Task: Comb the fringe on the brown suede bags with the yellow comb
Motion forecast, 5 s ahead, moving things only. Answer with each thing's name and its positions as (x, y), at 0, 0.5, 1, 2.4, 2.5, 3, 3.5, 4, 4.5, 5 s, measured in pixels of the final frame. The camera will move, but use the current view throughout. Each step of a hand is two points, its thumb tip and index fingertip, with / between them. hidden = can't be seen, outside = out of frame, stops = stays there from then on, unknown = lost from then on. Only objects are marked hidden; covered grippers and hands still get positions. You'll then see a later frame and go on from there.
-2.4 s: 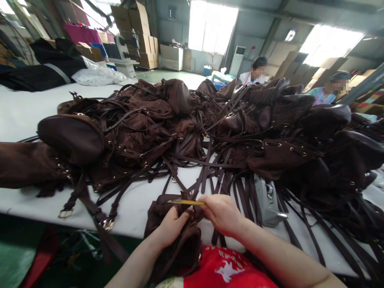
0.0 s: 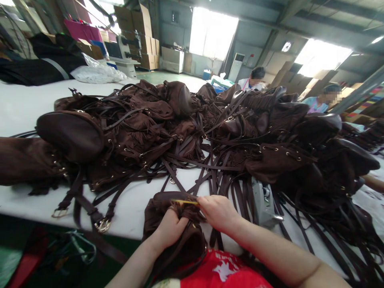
yellow wide-tooth comb: (191, 202) (193, 210) (210, 183) (201, 203) (202, 196) (228, 164) (202, 207) (203, 208) (204, 202) (227, 172)
right hand: (202, 204)/(202, 204) (204, 208)/(205, 208) (217, 188)/(216, 189) (211, 205)/(210, 203) (211, 199)/(211, 199) (229, 171)/(230, 175) (210, 211)/(211, 212) (212, 212)/(213, 215) (213, 207)/(213, 207) (233, 179)/(232, 184)

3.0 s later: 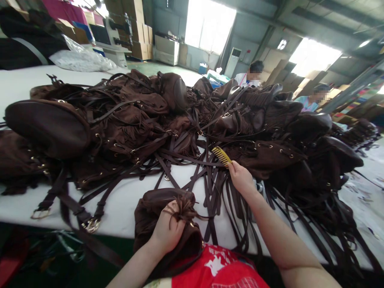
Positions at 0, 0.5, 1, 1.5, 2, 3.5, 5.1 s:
yellow wide-tooth comb: (224, 158) (198, 201) (199, 202) (200, 196) (223, 166) (212, 165) (191, 180)
brown suede fringed bag: (169, 234) (173, 229) (173, 229) (173, 229) (172, 231) (180, 187) hidden
right hand: (225, 164)/(226, 168) (207, 204)/(207, 206) (208, 206)/(209, 208) (208, 200)/(209, 200) (228, 173)/(228, 178) (207, 175)/(206, 170) (197, 194)/(195, 189)

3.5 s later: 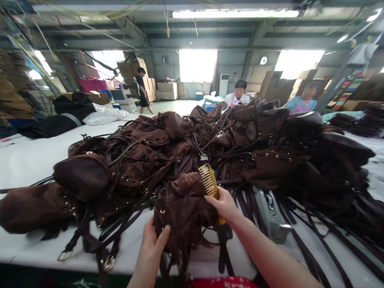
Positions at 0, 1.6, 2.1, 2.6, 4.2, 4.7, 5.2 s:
yellow wide-tooth comb: (211, 186) (196, 205) (197, 180) hidden (196, 192) (199, 200) (194, 219)
brown suede fringed bag: (183, 213) hidden (199, 236) (200, 254) (212, 230) (204, 256) (207, 246)
right hand: (207, 197)/(206, 192) (204, 219)/(202, 214) (202, 200)/(195, 191) unknown

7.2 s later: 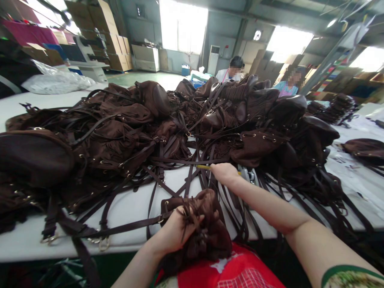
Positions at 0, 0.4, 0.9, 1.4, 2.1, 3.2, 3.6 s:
yellow wide-tooth comb: (208, 167) (208, 175) (207, 189) (205, 182) (213, 154) (198, 179) (206, 179)
brown suede fringed bag: (198, 230) (199, 230) (199, 233) (200, 229) (198, 227) (189, 228) (184, 223)
left hand: (203, 218)/(205, 212) (196, 205)/(200, 204) (205, 210)/(209, 200) (188, 185)/(195, 188) (205, 200)/(203, 196) (198, 182)/(197, 183) (173, 174)/(180, 180)
right hand: (210, 172)/(213, 174) (210, 194)/(205, 184) (212, 212)/(212, 206) (202, 205)/(206, 203) (206, 170)/(208, 171) (187, 206)/(197, 203) (193, 197)/(195, 200)

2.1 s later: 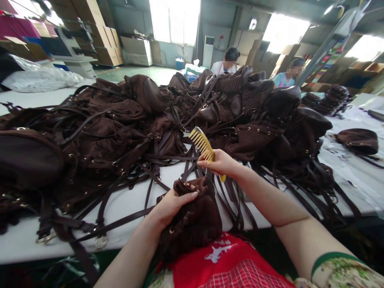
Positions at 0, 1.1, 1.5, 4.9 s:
yellow wide-tooth comb: (205, 148) (191, 174) (200, 174) (199, 171)
brown suede fringed bag: (192, 220) (182, 222) (179, 217) (195, 203)
left hand: (198, 194)/(197, 190) (191, 177)/(190, 178) (166, 169)/(174, 176) (192, 192)/(191, 196)
right hand: (198, 165)/(201, 165) (181, 201)/(191, 197) (187, 192)/(189, 194) (197, 185)/(200, 180)

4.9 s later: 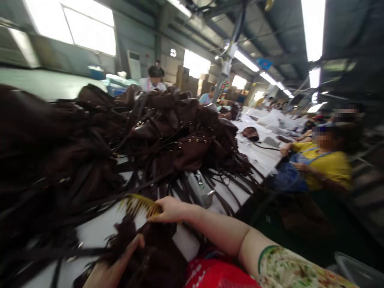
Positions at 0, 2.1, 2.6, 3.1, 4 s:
yellow wide-tooth comb: (146, 206) hidden hidden (138, 241) (149, 195)
brown suede fringed bag: (147, 258) hidden hidden outside hidden

